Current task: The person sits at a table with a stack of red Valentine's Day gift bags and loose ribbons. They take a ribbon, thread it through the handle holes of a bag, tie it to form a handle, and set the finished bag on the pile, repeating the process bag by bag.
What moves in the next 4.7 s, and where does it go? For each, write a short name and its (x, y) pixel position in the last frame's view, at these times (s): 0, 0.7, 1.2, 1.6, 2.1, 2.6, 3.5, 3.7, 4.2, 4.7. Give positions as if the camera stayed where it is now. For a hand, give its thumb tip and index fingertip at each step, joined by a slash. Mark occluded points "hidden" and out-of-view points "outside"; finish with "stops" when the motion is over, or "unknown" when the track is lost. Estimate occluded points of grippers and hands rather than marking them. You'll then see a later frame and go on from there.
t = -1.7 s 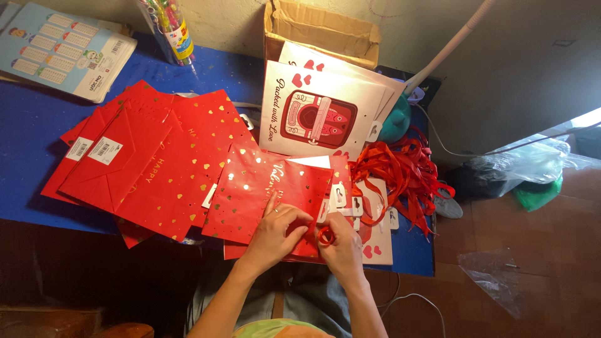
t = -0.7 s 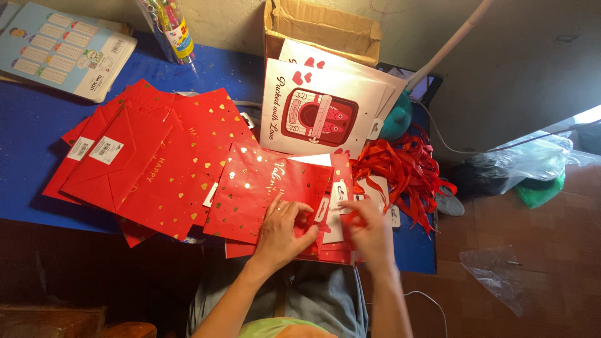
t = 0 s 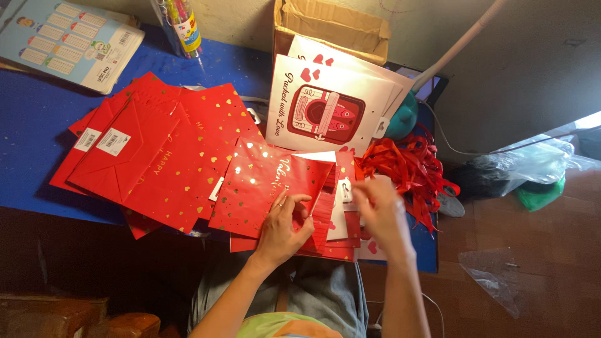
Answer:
red Happy Valentine's Day gift bag: (270, 193) (290, 191) (281, 157) (183, 151) (159, 148) stops
white Packed with Love gift bag: hidden hidden (316, 229) (316, 229) (288, 201) (283, 206) (276, 215) stops
white ribbon: hidden hidden hidden (329, 195) (329, 195) (329, 195) (319, 215) (318, 214) (311, 216) (314, 220)
left hand: (310, 219)/(307, 199) (314, 221)/(313, 204) (286, 221)/(287, 215) (268, 209)/(270, 204) (309, 207)/(313, 197) (313, 217)/(316, 204) (317, 210)/(316, 198) (317, 213)/(314, 196) (305, 219)/(315, 205) (316, 215)/(317, 209)
right hand: (355, 193)/(356, 183) (368, 203)/(366, 188) (371, 166)/(369, 153) (275, 162)/(272, 148) (356, 197)/(353, 186) (344, 210)/(348, 194) (325, 215)/(324, 196) (323, 212)/(323, 201) (323, 217)/(323, 207) (324, 222)/(327, 210)

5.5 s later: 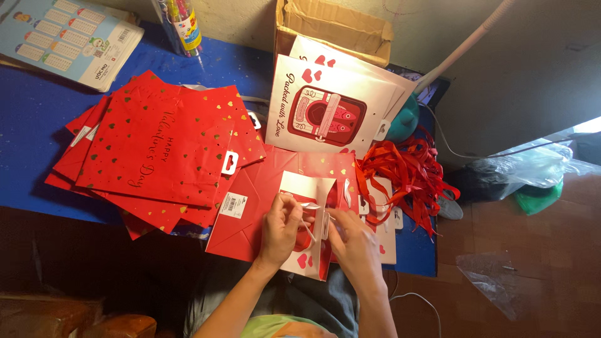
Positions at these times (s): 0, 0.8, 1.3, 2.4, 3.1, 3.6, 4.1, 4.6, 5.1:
white ribbon: (306, 225) (313, 216) (314, 214) (310, 221) (308, 225) (282, 186) (274, 185) (267, 187) (268, 187)
left hand: (301, 204)/(300, 205) (318, 212)/(317, 198) (318, 210)/(316, 202) (326, 212)/(320, 209) (323, 212)/(319, 209) (301, 202)/(296, 182) (319, 239)/(315, 234) (325, 232)/(307, 228) (319, 227)/(305, 228)
right hand: (329, 224)/(330, 212) (329, 222)/(325, 214) (330, 222)/(326, 213) (333, 218)/(329, 207) (334, 215)/(330, 211) (335, 218)/(331, 206) (336, 219)/(331, 210) (325, 232)/(322, 227) (323, 230)/(321, 225)

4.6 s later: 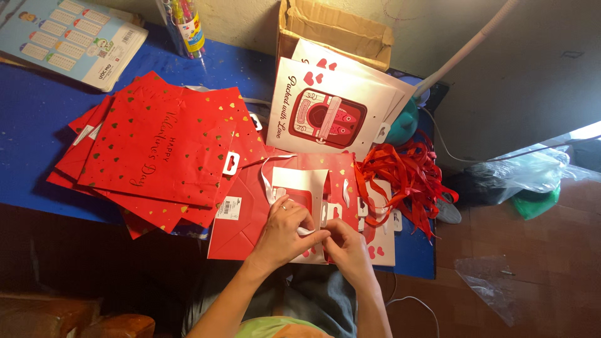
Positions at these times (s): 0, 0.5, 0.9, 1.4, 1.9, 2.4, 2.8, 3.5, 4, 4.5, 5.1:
white ribbon: (268, 188) (268, 188) (271, 193) (274, 194) (314, 224) (318, 220) (332, 217) (332, 204) stops
right hand: (324, 235)/(321, 229) (323, 233)/(320, 228) (331, 229)/(330, 222) (328, 229)/(328, 221) (325, 230)/(328, 219) (323, 232)/(326, 218) (329, 223)/(333, 216) (329, 227)/(333, 215) (329, 226)/(328, 217) (324, 231)/(327, 218) (321, 232)/(323, 227)

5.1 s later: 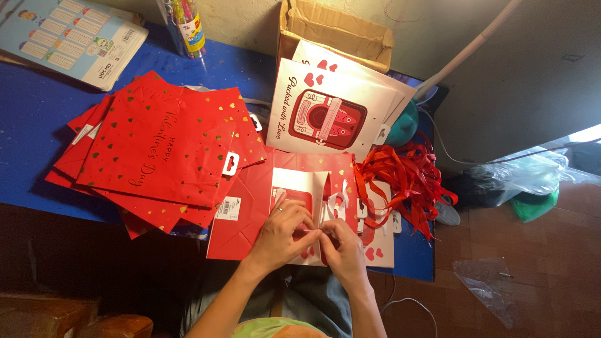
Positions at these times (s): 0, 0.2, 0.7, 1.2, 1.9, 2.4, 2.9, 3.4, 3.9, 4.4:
white ribbon: (334, 206) (334, 205) (333, 205) (337, 208) (379, 163) (368, 168) (346, 171) (307, 136) (303, 145) (300, 147)
left hand: (315, 233)/(308, 229) (311, 235)/(311, 231) (311, 235)/(308, 233) (316, 232)/(310, 214) (316, 227)/(311, 209) (320, 223)/(316, 204) (332, 190)/(332, 169) (250, 119)/(258, 103) (300, 195)/(304, 169) (312, 242)/(323, 224)
right hand: (321, 233)/(323, 228) (322, 233)/(324, 228) (323, 238)/(323, 229) (325, 237)/(323, 230) (398, 176)/(395, 159) (379, 164)/(381, 161) (355, 180)/(354, 174) (378, 152)/(374, 149) (363, 162)/(363, 156) (356, 225)/(338, 209)

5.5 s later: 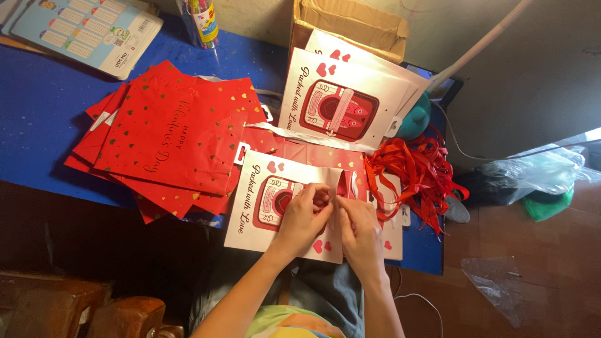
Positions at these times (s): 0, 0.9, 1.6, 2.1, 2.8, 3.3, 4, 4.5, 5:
white Packed with Love gift bag: (284, 207) (281, 220) (276, 209) (276, 212) (282, 211) (280, 209) stops
white ribbon: (330, 207) (321, 216) (318, 216) (316, 219) (321, 219) (314, 216) stops
left hand: (331, 205)/(329, 192) (329, 217)/(332, 201) (322, 212)/(325, 198) (309, 203)/(310, 203) (318, 200)/(316, 198) (313, 193)/(314, 192) (318, 200)/(316, 194) stops
right hand: (343, 210)/(342, 196) (331, 217)/(329, 212) (335, 212)/(329, 206) (334, 211)/(329, 211) (336, 220)/(334, 212) (338, 208)/(331, 206) stops

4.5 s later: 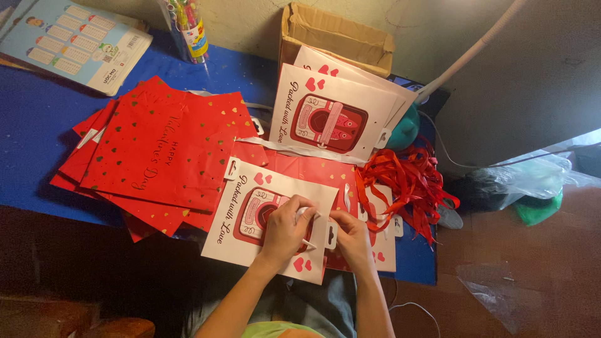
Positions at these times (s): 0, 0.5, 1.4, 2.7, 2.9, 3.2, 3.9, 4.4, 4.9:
white ribbon: (307, 225) (306, 228) (306, 216) (297, 216) (302, 218) (285, 210) (280, 203) (278, 202) (269, 203)
left hand: (315, 208)/(311, 205) (313, 209)/(310, 207) (317, 215)/(313, 208) (303, 205)/(302, 196) (303, 222)/(309, 206) (319, 258)/(312, 246) (325, 246)/(304, 233) (318, 238)/(305, 233) (317, 238)/(307, 232)
right hand: (329, 219)/(322, 217) (329, 219)/(323, 215) (322, 223)/(321, 216) (326, 221)/(326, 210) (328, 219)/(326, 209) (331, 216)/(327, 210) (328, 248)/(325, 237) (324, 237)/(323, 234) (321, 238)/(320, 234)

